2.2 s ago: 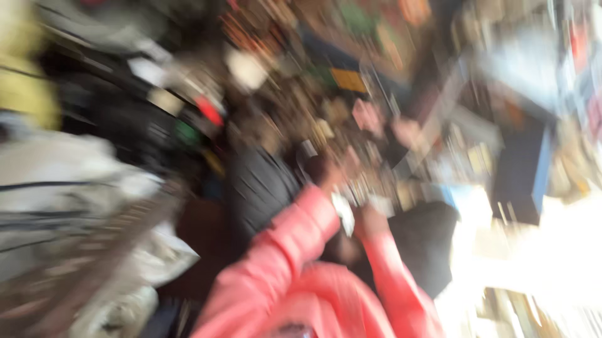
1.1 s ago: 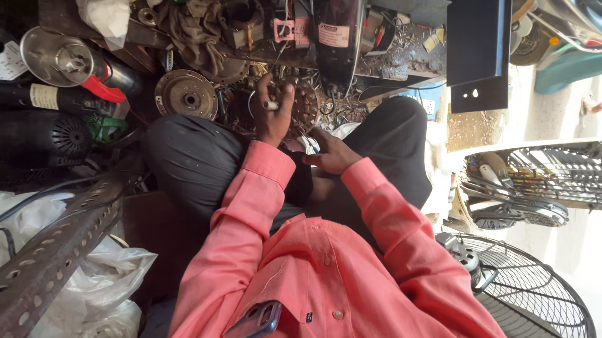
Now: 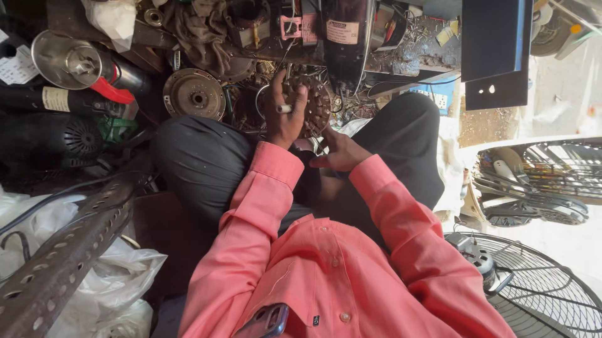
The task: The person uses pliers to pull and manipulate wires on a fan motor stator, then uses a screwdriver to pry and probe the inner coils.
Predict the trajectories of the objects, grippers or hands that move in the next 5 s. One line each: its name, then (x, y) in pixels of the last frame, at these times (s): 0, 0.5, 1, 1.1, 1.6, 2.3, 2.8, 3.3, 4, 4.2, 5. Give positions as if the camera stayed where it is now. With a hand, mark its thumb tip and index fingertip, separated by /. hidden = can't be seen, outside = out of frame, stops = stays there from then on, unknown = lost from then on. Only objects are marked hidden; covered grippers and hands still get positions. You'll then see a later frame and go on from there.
small cutting pliers with dark blue handles: (318, 146) (332, 137) (328, 141) (330, 145) (331, 149) (331, 137) (330, 153) (336, 140) (334, 144) (335, 140) (324, 149)
left hand: (303, 91)/(287, 74) (308, 86)/(285, 74) (312, 89)/(289, 74) (312, 90)/(289, 74) (308, 91)/(298, 88) (315, 94)/(295, 79) (310, 92)/(285, 75) (315, 91)/(295, 81) (309, 89)/(293, 83) (311, 91)/(291, 80) (298, 87)/(278, 75)
right hand: (313, 163)/(311, 118) (332, 146)/(330, 144) (332, 165)/(331, 138) (336, 165)/(330, 147) (334, 163)/(320, 152) (334, 158)/(334, 143) (332, 163)/(329, 165) (332, 149)/(329, 152) (334, 154)/(330, 149) (332, 147)/(329, 138) (329, 159)/(331, 158)

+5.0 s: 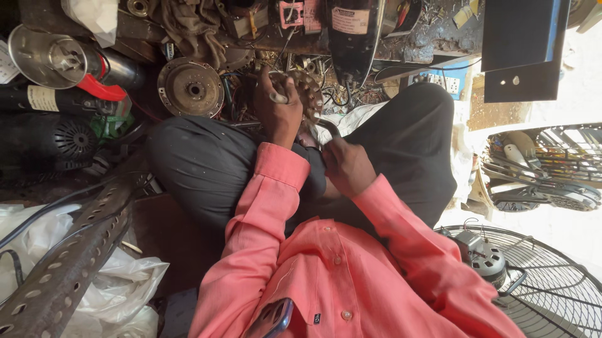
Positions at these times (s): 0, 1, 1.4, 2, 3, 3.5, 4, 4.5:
round slotted fan motor stator with shaft: (293, 97) (265, 91) (267, 88) (267, 89) (273, 84) (280, 84) (286, 83) (286, 83)
small cutting pliers with dark blue handles: (320, 145) (391, 141) outside hidden hidden hidden hidden hidden
long-nose pliers with teal handles: hidden hidden hidden hidden (400, 158) (316, 142) (313, 126) (311, 126)
left hand: (289, 75)/(265, 62) (251, 77)/(237, 74) (257, 70)/(242, 67) (260, 76)/(240, 72) (269, 71)/(248, 68) (273, 68)/(252, 62) (280, 70)/(259, 59) (283, 71)/(262, 58)
right hand: (326, 155)/(327, 155) (388, 146)/(383, 141) outside outside (412, 171)/(400, 151) (328, 147)/(314, 163) (329, 124)/(327, 147) (311, 141)/(323, 142)

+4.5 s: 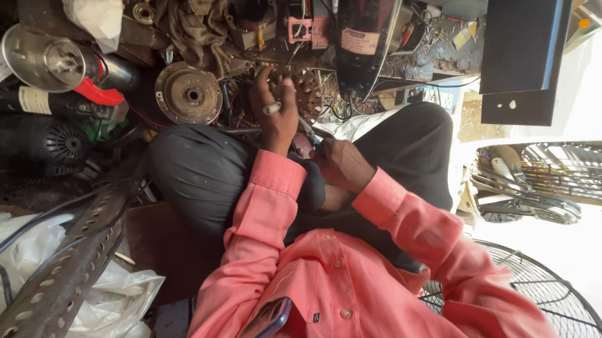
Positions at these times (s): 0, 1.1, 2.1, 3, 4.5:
round slotted fan motor stator with shaft: (292, 96) (285, 99) (283, 100) (286, 108) (288, 116)
long-nose pliers with teal handles: (314, 139) (324, 160) (327, 166) (319, 161) (327, 168)
left hand: (290, 84)/(269, 69) (264, 84)/(285, 73) (258, 80)/(286, 67) (263, 77)/(291, 64) (272, 90)/(294, 87)
right hand: (314, 155)/(326, 155) (329, 177)/(322, 186) (334, 163)/(330, 187) (319, 172)/(313, 182) (327, 188)/(319, 194)

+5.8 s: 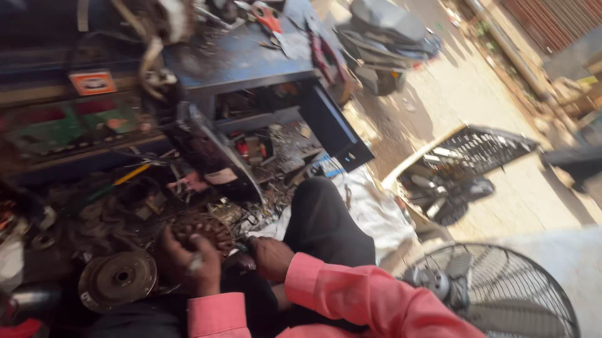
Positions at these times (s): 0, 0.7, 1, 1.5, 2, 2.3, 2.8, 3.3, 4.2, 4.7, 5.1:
round slotted fan motor stator with shaft: (199, 242) (165, 257) (166, 257) (171, 258) (182, 253) (185, 253) (185, 256) (186, 236) (190, 228) (191, 221) (192, 228)
long-nose pliers with teal handles: (242, 246) (227, 236) (230, 240) (247, 250) (248, 259) (303, 152) (299, 54) (309, 28) stops
left hand: (195, 236)/(168, 223) (144, 267)/(145, 259) (145, 267)/(144, 258) (143, 262)/(162, 239) (150, 251)/(181, 227) (148, 248)/(177, 223) (147, 235)/(176, 212) (164, 230)/(182, 212) (172, 218)/(180, 208) stops
right hand: (248, 262)/(244, 250) (236, 245)/(227, 234) (243, 249)/(232, 242) (258, 259)/(269, 261) (260, 267)/(264, 262) (303, 169)/(303, 159) (284, 89)/(291, 62) (213, 266)/(202, 229) (229, 228)/(224, 226) (223, 239)/(211, 232) (224, 235)/(221, 231)

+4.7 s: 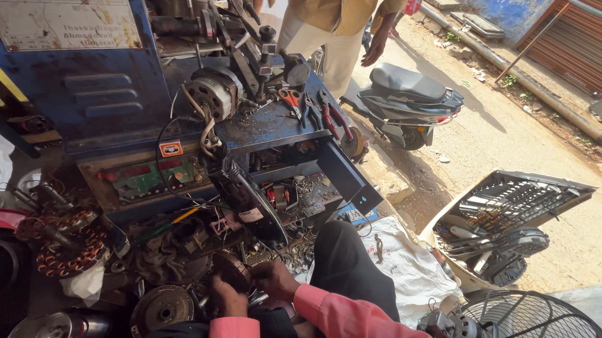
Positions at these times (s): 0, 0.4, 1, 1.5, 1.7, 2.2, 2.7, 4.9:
round slotted fan motor stator with shaft: (232, 270) (233, 276) (236, 269) (240, 279) (239, 277) (241, 275) (244, 272) (240, 282)
left hand: (216, 269)/(223, 262) (218, 273)/(224, 263) (221, 267)/(229, 262) (229, 278)/(234, 274) (228, 278)/(234, 275) (227, 275)/(230, 272) (229, 272)/(237, 271) (226, 279)/(230, 277)
right hand: (256, 285)/(247, 278) (257, 280)/(255, 276) (256, 270)/(254, 267) (265, 266)/(265, 266) (257, 275)/(256, 261) (256, 261)/(248, 247) (261, 269)/(258, 270) (290, 202)/(291, 199)

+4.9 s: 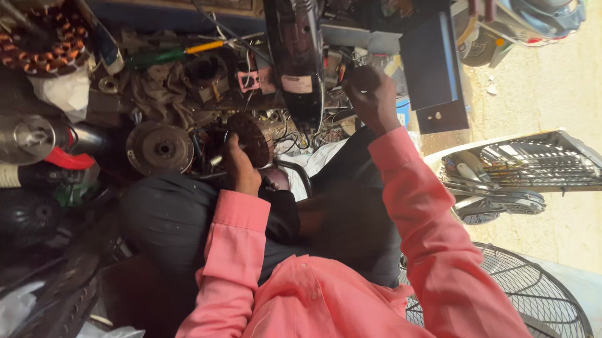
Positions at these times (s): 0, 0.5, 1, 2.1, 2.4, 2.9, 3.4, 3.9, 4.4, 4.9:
round slotted fan motor stator with shaft: (247, 141) (251, 138) (250, 138) (251, 142) (251, 141) (247, 140) (256, 140) (254, 147) (261, 145) (256, 148)
small cutting pliers with dark blue handles: hidden hidden (337, 170) (288, 172) (291, 170) (280, 172) (285, 171) (283, 177) (290, 176) (287, 174)
left hand: (233, 134)/(237, 131) (237, 133)/(236, 132) (248, 126)/(227, 123) (257, 129)/(234, 118) (255, 129)/(232, 115) (254, 133)/(237, 118) (256, 132)/(238, 116) (253, 135)/(232, 120) (263, 137)/(245, 118) (260, 136)/(239, 122)

